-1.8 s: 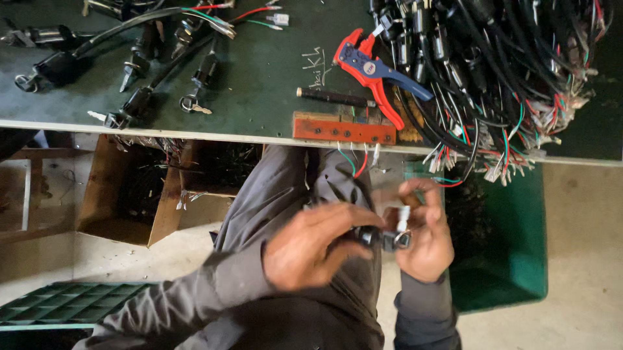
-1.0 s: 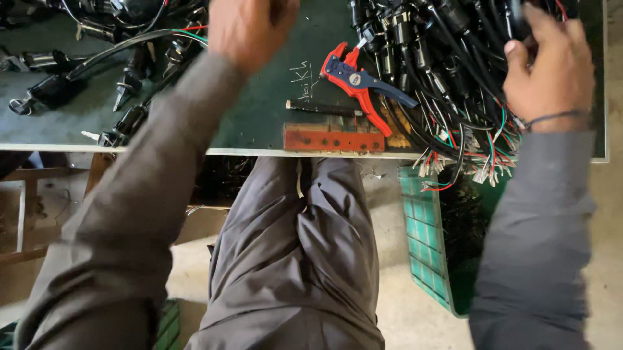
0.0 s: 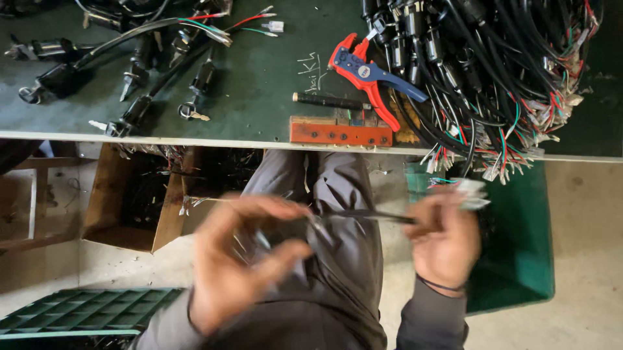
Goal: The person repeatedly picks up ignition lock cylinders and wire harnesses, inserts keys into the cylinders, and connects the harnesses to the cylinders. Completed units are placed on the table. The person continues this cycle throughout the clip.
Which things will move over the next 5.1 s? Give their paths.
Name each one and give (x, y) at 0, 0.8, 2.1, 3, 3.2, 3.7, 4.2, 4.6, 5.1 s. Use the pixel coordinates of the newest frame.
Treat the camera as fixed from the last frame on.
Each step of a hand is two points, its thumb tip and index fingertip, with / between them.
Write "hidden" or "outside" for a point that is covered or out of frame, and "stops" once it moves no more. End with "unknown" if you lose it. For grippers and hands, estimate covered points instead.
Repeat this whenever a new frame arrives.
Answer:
black ignition lock with wire harness: (316, 220) (326, 207) (308, 179) (307, 174) (308, 173) (303, 170) (315, 169) (317, 170) (314, 166)
keys on a ring: hidden (322, 198) (300, 166) (298, 165) (300, 163) (296, 161) (311, 162) stops
left hand: (301, 242)/(285, 205) (347, 198)/(346, 181) (327, 171)/(327, 171) (323, 163)/(324, 162) (324, 161)/(325, 160) (323, 156)/(323, 154) (336, 158)/(336, 166) stops
right hand: (457, 196)/(432, 203) (360, 205)/(360, 202) (345, 172)/(351, 174) (341, 165)/(349, 168) (342, 165)/(348, 167) (342, 162)/(341, 159) (352, 159)/(357, 158) (351, 159)/(356, 158) (355, 147)/(350, 137)

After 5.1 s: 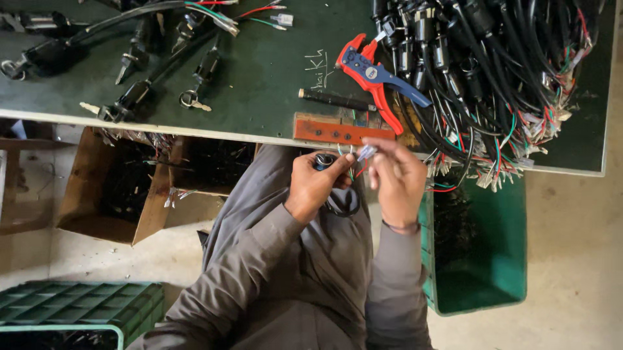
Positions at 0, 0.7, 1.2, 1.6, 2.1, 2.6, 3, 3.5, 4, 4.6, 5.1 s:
black ignition lock with wire harness: (327, 166) (329, 166) (326, 167) (362, 268) (351, 224) (347, 225) (345, 207) (354, 211) (355, 221) (558, 225) outside
black ignition lock with wire harness: (56, 49) (56, 49) (56, 49) (56, 49) (56, 49) (56, 49) (56, 49) (56, 49) (56, 49) (56, 49) (70, 59)
keys on a ring: (323, 158) (325, 158) (322, 162) (382, 288) (371, 230) (379, 250) (491, 254) (398, 223) (381, 229) hidden hidden
keys on a ring: (13, 69) (13, 69) (13, 69) (13, 69) (13, 69) (13, 69) (13, 69) (13, 69) (13, 69) (13, 69) (109, 112)
left hand: (349, 156)/(349, 166) (350, 156)/(349, 166) (348, 156)/(347, 161) (358, 286)/(389, 255) (350, 244)/(360, 224) (353, 253)/(365, 233) (351, 229)/(367, 205) (359, 230)/(375, 203) (361, 240)/(376, 217) (324, 261)/(308, 223) (81, 56)/(64, 64)
right hand: (373, 151)/(368, 140) (372, 169)/(365, 171) (352, 167)/(343, 172) (361, 165)/(352, 168) (366, 235)/(369, 226) (368, 249)/(377, 240) (471, 259)/(479, 235) (400, 224)/(407, 215) (377, 234)/(383, 224) (552, 205)/(533, 212) (555, 78)/(583, 53)

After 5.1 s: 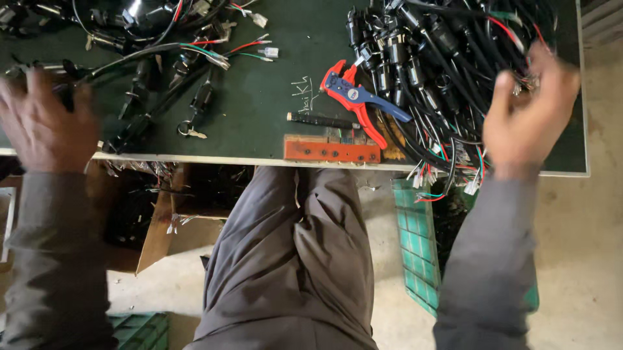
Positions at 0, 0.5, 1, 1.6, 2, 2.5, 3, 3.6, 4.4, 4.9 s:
black ignition lock with wire harness: (72, 91) (213, 167) (292, 209) (307, 222) (307, 224) (311, 233) (310, 243) (296, 184) (301, 184) (307, 183)
keys on a ring: (106, 136) (189, 169) (280, 205) (300, 215) (300, 218) (305, 224) (306, 237) (289, 178) (296, 177) (303, 175)
left hand: (81, 89)/(66, 96) (237, 191)/(238, 168) (307, 215)/(306, 189) (330, 223)/(340, 212) (333, 223)/(336, 217) (337, 236)/(347, 230) (342, 250)/(339, 249) (321, 175)/(323, 174) (324, 171)/(329, 174) (330, 172)/(332, 177)
right hand: (503, 85)/(522, 62) (361, 213)/(364, 193) (363, 212)/(347, 214) (351, 222)/(352, 214) (352, 239)/(349, 229) (356, 241)/(355, 236) (350, 270)/(356, 257) (335, 174)/(342, 179) (344, 170)/(347, 165) (345, 173)/(350, 175)

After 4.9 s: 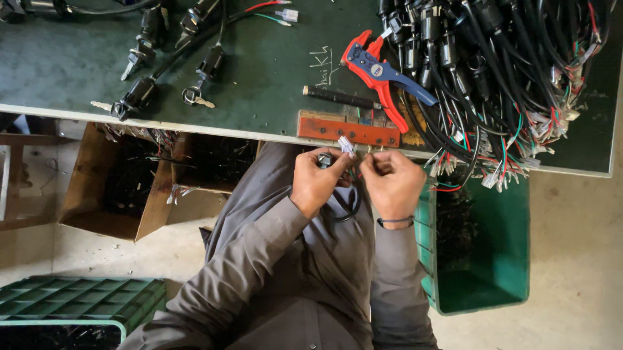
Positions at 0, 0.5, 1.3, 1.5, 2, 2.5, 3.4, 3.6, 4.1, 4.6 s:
black ignition lock with wire harness: (328, 167) (329, 168) (328, 166) (328, 165) (329, 167) (329, 170) (354, 214) stops
keys on a ring: (325, 159) (327, 161) (326, 159) (326, 158) (325, 159) (341, 180) (370, 219) (362, 227) (359, 227) (376, 228)
left hand: (350, 156)/(351, 161) (350, 154)/(351, 162) (351, 154)/(352, 162) (348, 152)/(351, 160) (352, 153)/(349, 164) (351, 155)/(346, 159) (351, 232)/(366, 208) (343, 233)/(364, 208) (344, 232)/(360, 215) (353, 238)/(368, 213)
right hand: (367, 158)/(372, 161) (366, 158)/(371, 159) (366, 152)/(372, 155) (358, 146)/(366, 144) (382, 159)/(383, 158) (358, 162)/(352, 162) (371, 230)/(372, 219) (362, 238)/(367, 228) (365, 233)/(366, 223) (372, 233)/(382, 224)

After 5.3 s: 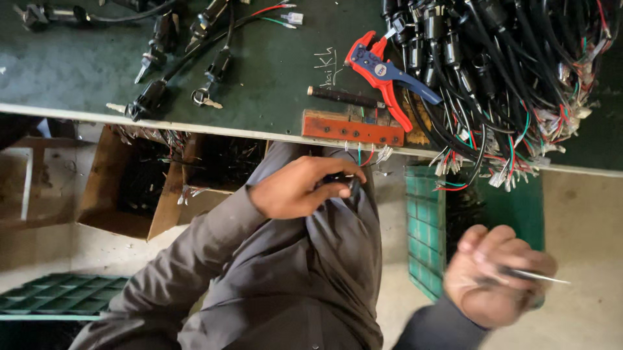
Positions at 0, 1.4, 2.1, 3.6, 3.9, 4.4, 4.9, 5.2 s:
black ignition lock with wire harness: (341, 181) (516, 220) hidden hidden hidden hidden hidden hidden
black ignition lock with wire harness: (71, 16) (71, 16) outside (324, 197) (319, 195) (318, 195) (316, 161) (316, 161)
left hand: (355, 197)/(370, 181) (324, 240)/(315, 193) (90, 44)/(75, 17) (345, 201)/(353, 193) (344, 201)/(349, 194) (349, 198)/(351, 197) (342, 156)/(343, 156) (341, 155)/(342, 156)
right hand: (486, 253)/(487, 245) (548, 223)/(533, 228) (396, 179)/(389, 179) (368, 202)/(363, 200) (362, 209)/(355, 202) (358, 206)/(356, 202) (358, 158)/(364, 162) (359, 155)/(363, 156)

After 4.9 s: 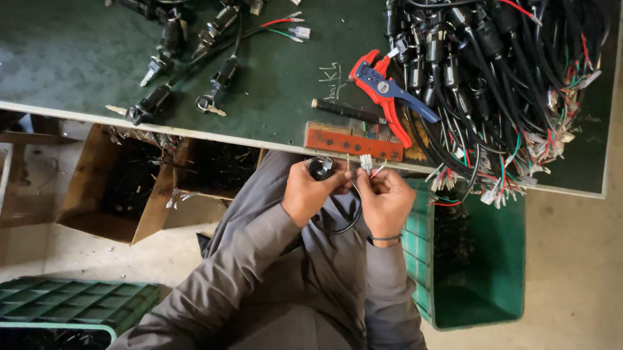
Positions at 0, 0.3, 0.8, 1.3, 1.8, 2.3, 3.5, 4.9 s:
left hand: (348, 171)/(347, 170) (346, 169)/(346, 170) (346, 168)/(348, 169) (356, 174)/(359, 181) (355, 169)/(356, 175) (355, 168)/(351, 172) (352, 163)/(351, 169) (348, 163)/(348, 164)
right hand: (361, 173)/(366, 177) (363, 170)/(367, 171) (376, 170)/(384, 165) (372, 166)/(378, 163) (372, 166)/(379, 167) (380, 158)/(387, 155) (356, 176)/(347, 176) (357, 170)/(349, 171)

